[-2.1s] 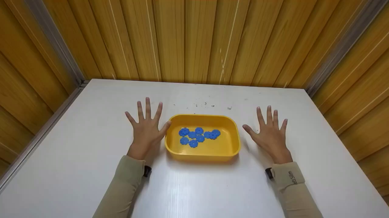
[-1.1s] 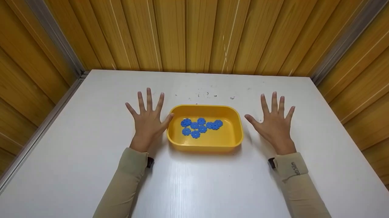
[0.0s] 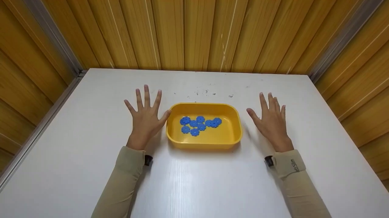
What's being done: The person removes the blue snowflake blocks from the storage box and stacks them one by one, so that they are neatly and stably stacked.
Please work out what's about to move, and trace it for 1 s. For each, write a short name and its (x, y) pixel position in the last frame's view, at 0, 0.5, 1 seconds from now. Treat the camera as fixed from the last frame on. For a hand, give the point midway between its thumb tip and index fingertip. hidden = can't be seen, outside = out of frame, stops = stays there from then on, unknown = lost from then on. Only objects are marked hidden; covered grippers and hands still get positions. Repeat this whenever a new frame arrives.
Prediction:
left hand: (169, 103) (160, 98) (162, 105)
right hand: (257, 104) (256, 98) (242, 98)

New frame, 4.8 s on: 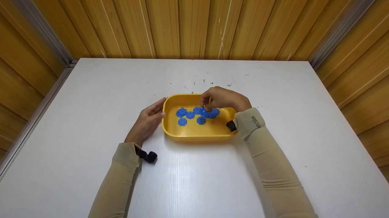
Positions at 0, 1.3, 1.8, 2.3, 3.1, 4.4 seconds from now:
blue snowflake block: (204, 112) (242, 101) (247, 107) (250, 112) stops
right hand: (208, 111) (248, 101) (254, 107) (256, 112) (256, 112) (245, 98)

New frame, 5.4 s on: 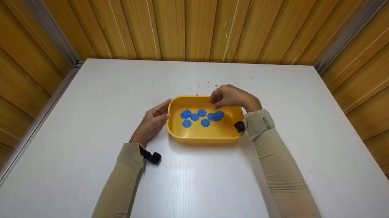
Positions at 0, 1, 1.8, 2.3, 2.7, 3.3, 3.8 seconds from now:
blue snowflake block: (205, 122) (205, 123) (205, 123) (207, 123) (207, 121) (213, 115) (223, 108)

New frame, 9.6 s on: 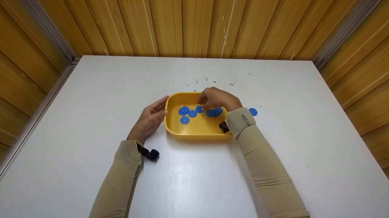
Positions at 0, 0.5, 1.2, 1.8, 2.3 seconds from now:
right hand: (203, 109) (201, 113) (202, 119) (203, 118) (205, 115)

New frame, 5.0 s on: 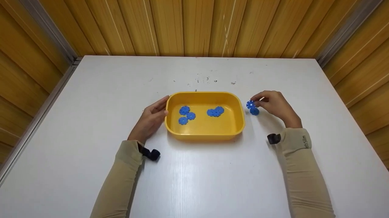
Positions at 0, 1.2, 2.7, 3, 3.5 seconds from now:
right hand: (256, 104) (261, 109) (259, 104) (257, 102) (241, 101)

